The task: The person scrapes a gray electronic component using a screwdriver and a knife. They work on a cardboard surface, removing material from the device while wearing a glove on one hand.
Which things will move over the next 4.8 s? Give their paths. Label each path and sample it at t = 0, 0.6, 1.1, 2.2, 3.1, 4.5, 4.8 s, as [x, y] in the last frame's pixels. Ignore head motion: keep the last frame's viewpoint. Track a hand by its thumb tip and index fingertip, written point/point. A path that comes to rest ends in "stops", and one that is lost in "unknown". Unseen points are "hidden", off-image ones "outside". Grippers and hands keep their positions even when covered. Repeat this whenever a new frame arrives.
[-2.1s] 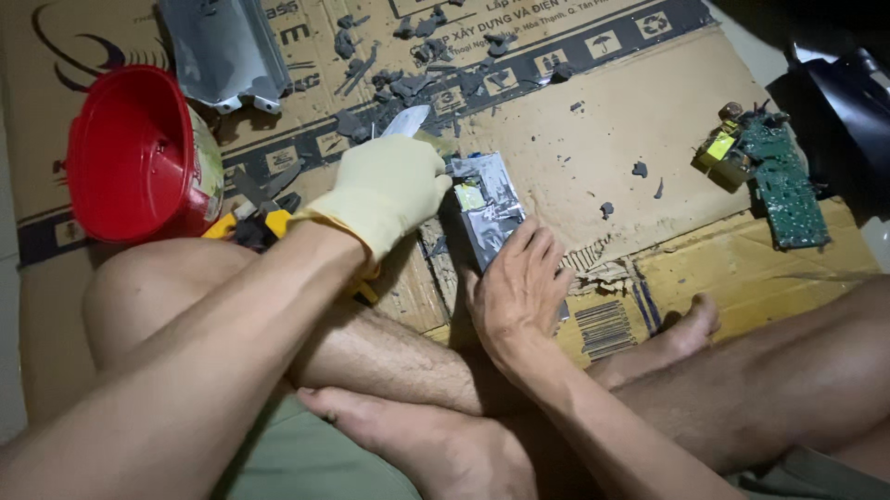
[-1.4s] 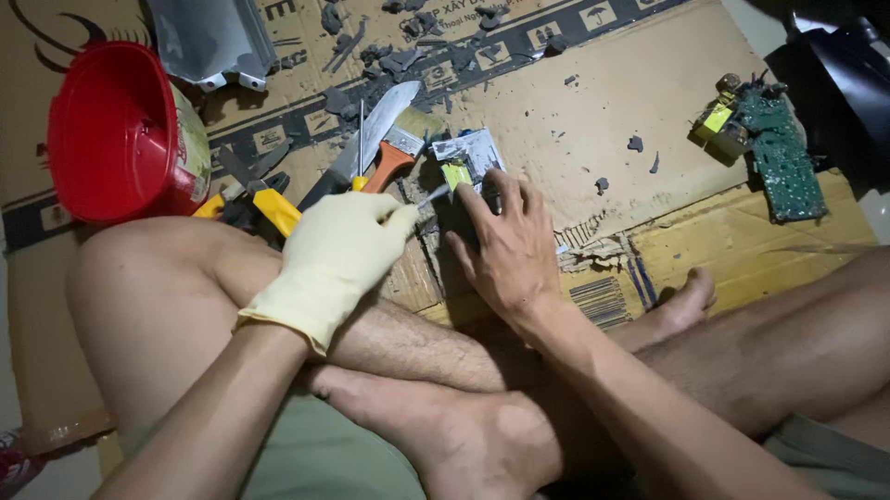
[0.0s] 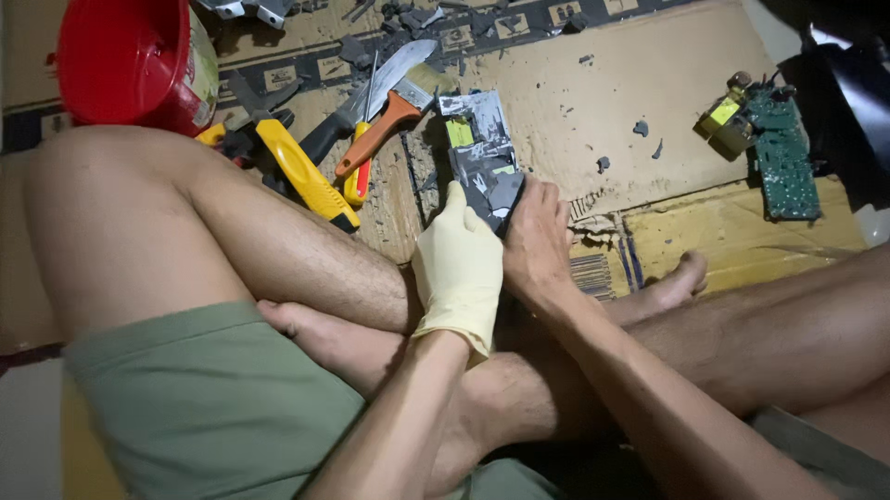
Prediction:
gray electronic component: [485, 164] [484, 159] [485, 158] [486, 157] [477, 125] [484, 155] [482, 155]
flat screwdriver with amber handle: hidden hidden [441, 208] hidden [441, 174] hidden hidden
left hand: [462, 211]/[460, 182] [452, 199]/[459, 175] [455, 172]/[450, 193] [451, 205]/[459, 173] [438, 182]/[445, 189] [442, 201]/[451, 174] [451, 201]/[462, 175]
right hand: [476, 226]/[525, 177] [477, 223]/[527, 179] [470, 220]/[525, 177] [469, 218]/[524, 179] [455, 178]/[487, 144] [463, 205]/[527, 170] [457, 222]/[526, 174]

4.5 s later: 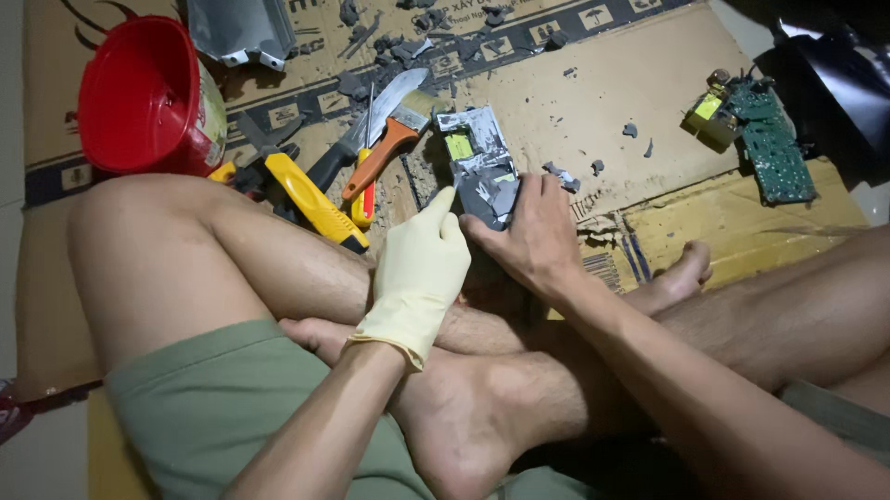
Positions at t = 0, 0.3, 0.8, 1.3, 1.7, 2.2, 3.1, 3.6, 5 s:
gray electronic component: [481, 169] [479, 170] [479, 169] [481, 169] [481, 170] [480, 169] [480, 171] [501, 158] [539, 141]
flat screwdriver with amber handle: hidden hidden hidden hidden hidden [447, 206] [443, 212] [441, 215] [413, 225]
kitchen knife with black handle: [359, 133] [359, 133] [359, 133] [359, 133] [359, 133] [359, 133] [359, 133] [359, 133] [310, 80]
left hand: [445, 215]/[451, 189] [453, 215]/[461, 190] [444, 217]/[446, 188] [454, 210]/[455, 189] [445, 202]/[449, 182] [446, 211]/[450, 187] [450, 211]/[454, 190] [439, 219]/[447, 216] [289, 100]/[289, 97]
right hand: [465, 218]/[524, 180] [461, 236]/[523, 184] [462, 231]/[525, 187] [464, 235]/[522, 190] [462, 227]/[526, 185] [457, 230]/[523, 187] [461, 230]/[523, 189] [490, 214]/[547, 180] [548, 190]/[588, 154]

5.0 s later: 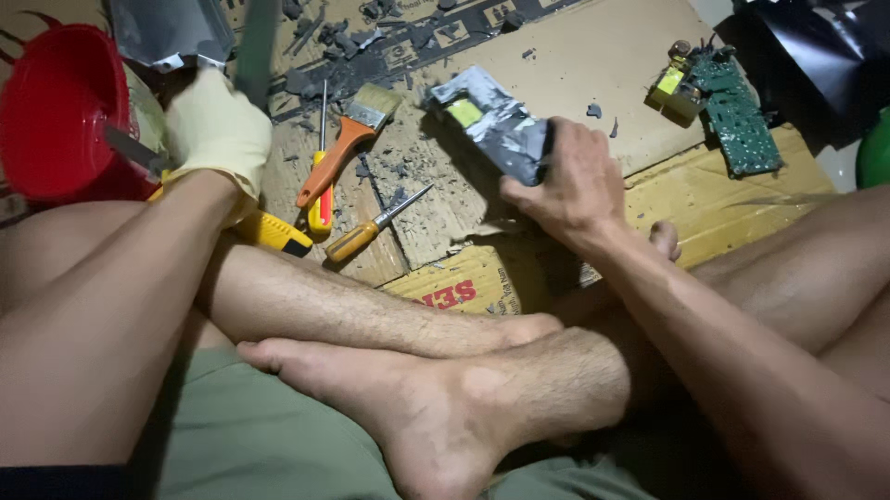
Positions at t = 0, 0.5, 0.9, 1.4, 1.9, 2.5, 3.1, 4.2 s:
gray electronic component: [498, 129] [532, 118] [534, 117] [529, 118] [525, 124] [517, 125] stops
kitchen knife with black handle: [250, 81] [453, 125] [463, 129] [460, 126] [458, 147] [405, 155] [388, 171] [389, 182]
left hand: [230, 104]/[230, 101] [442, 124]/[426, 142] [464, 127]/[442, 139] [463, 127]/[443, 135] [463, 145]/[446, 157] [421, 142]/[391, 164] [408, 154]/[380, 174] [408, 167]/[378, 189]
right hand: [511, 179]/[549, 138] [530, 160]/[568, 126] [523, 159]/[573, 117] [520, 167]/[576, 118] [517, 172]/[569, 123] [511, 183]/[565, 134] [511, 175]/[566, 131] [514, 174]/[568, 133]

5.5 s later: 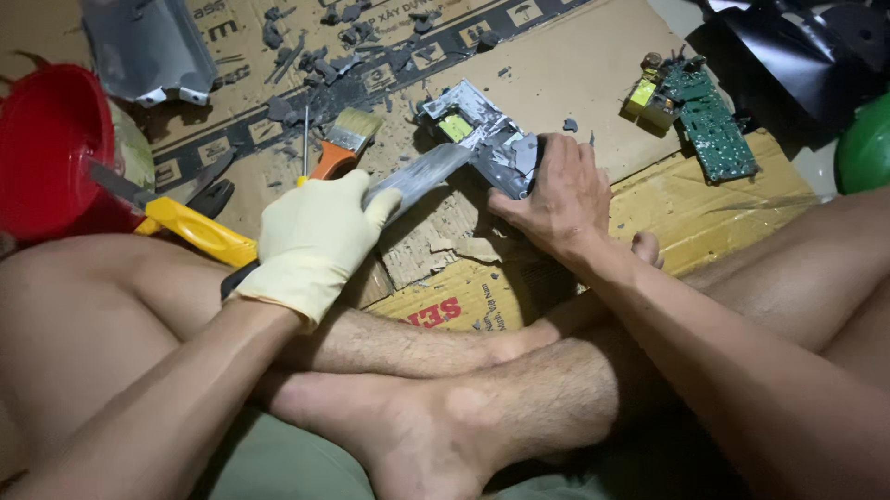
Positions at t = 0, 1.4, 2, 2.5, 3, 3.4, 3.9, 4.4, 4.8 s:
gray electronic component: [491, 140] [476, 178] [475, 178] [475, 179] [473, 179] [472, 177] [472, 167] [459, 166] [460, 167]
kitchen knife with black handle: [369, 204] [333, 202] [335, 201] [338, 215] [325, 189] [328, 226] [364, 209] [311, 123] [306, 149]
left hand: [392, 191]/[364, 207] [366, 197]/[326, 203] [369, 194]/[321, 202] [365, 210]/[326, 217] [359, 184]/[317, 189] [354, 226]/[323, 223] [370, 214]/[355, 203] [296, 113]/[302, 120] [312, 151]/[284, 139]
right hand: [491, 195]/[543, 147] [517, 221]/[502, 144] [494, 232]/[504, 140] [499, 228]/[504, 144] [497, 227]/[503, 143] [497, 223]/[502, 141] [482, 218]/[531, 161] [455, 226]/[460, 161] [461, 207]/[464, 175]

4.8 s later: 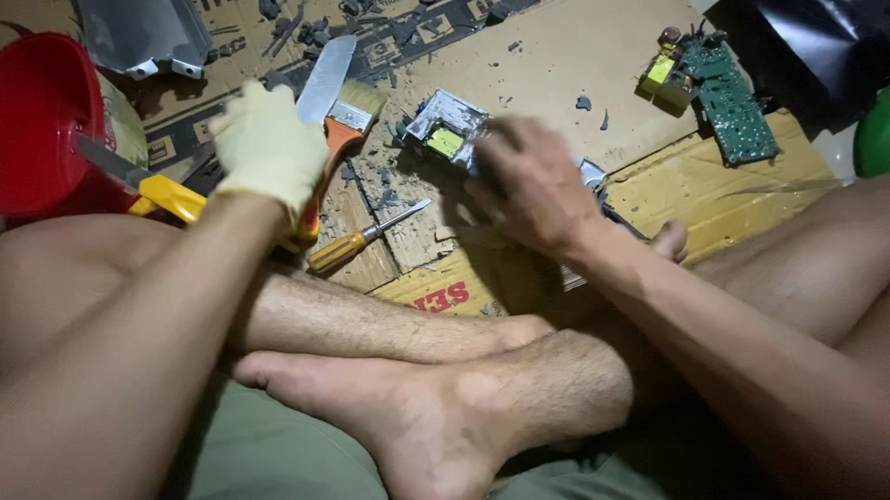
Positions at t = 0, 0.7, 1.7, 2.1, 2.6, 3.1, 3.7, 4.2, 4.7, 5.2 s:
flat screwdriver with amber handle: [369, 235] [438, 193] hidden hidden [464, 167] [471, 167] hidden hidden [457, 188] [420, 197]
left hand: [313, 124]/[283, 111] [437, 208]/[432, 201] [455, 181]/[458, 177] [456, 199]/[463, 184] [451, 201]/[463, 179] [461, 183]/[472, 177] [466, 174]/[482, 170] [471, 192]/[472, 179] [469, 156]/[476, 172] [424, 202]/[439, 229]
right hand: [471, 184]/[474, 150] [479, 197]/[538, 135] [486, 201]/[534, 141] [486, 201]/[533, 142] [489, 201]/[534, 140] [488, 195]/[536, 138] [484, 198]/[534, 141] [490, 201]/[536, 139] [488, 188]/[535, 135] [458, 174]/[466, 138]

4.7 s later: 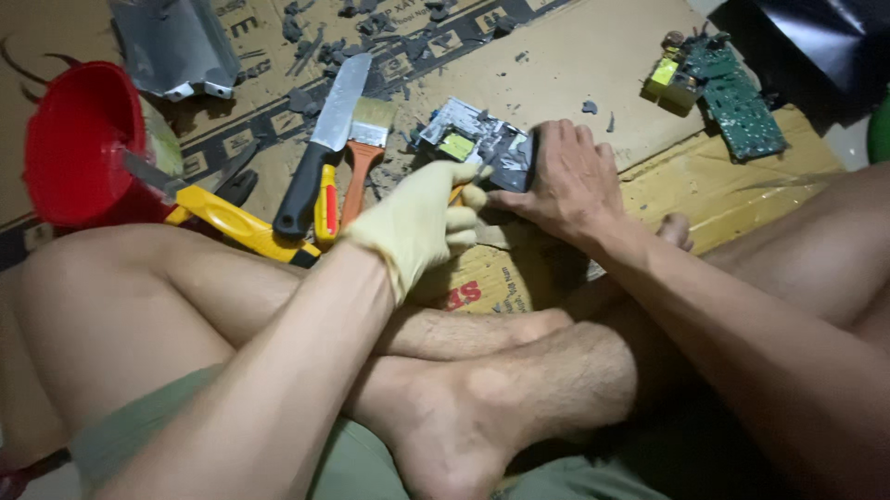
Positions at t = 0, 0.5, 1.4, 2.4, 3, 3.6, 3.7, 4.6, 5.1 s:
gray electronic component: [489, 144] [472, 142] [486, 147] [485, 146] [486, 147] [483, 149] [487, 138] [496, 147] [489, 149]
flat screwdriver with amber handle: [464, 187] [440, 196] [462, 179] [468, 180] hidden hidden hidden [413, 211] [469, 180]
left hand: [477, 162]/[484, 177] [436, 207]/[451, 232] [453, 201]/[465, 183] [451, 202]/[463, 201] [457, 183]/[474, 189] [455, 184]/[461, 191] [459, 190]/[460, 206] [408, 230]/[417, 204] [456, 209]/[471, 186]
right hand: [497, 193]/[542, 142] [468, 180]/[475, 146] [481, 188]/[532, 139] [484, 185]/[535, 139] [482, 188]/[533, 141] [484, 187]/[535, 140] [483, 188]/[537, 139] [459, 210]/[453, 192] [496, 199]/[533, 129]

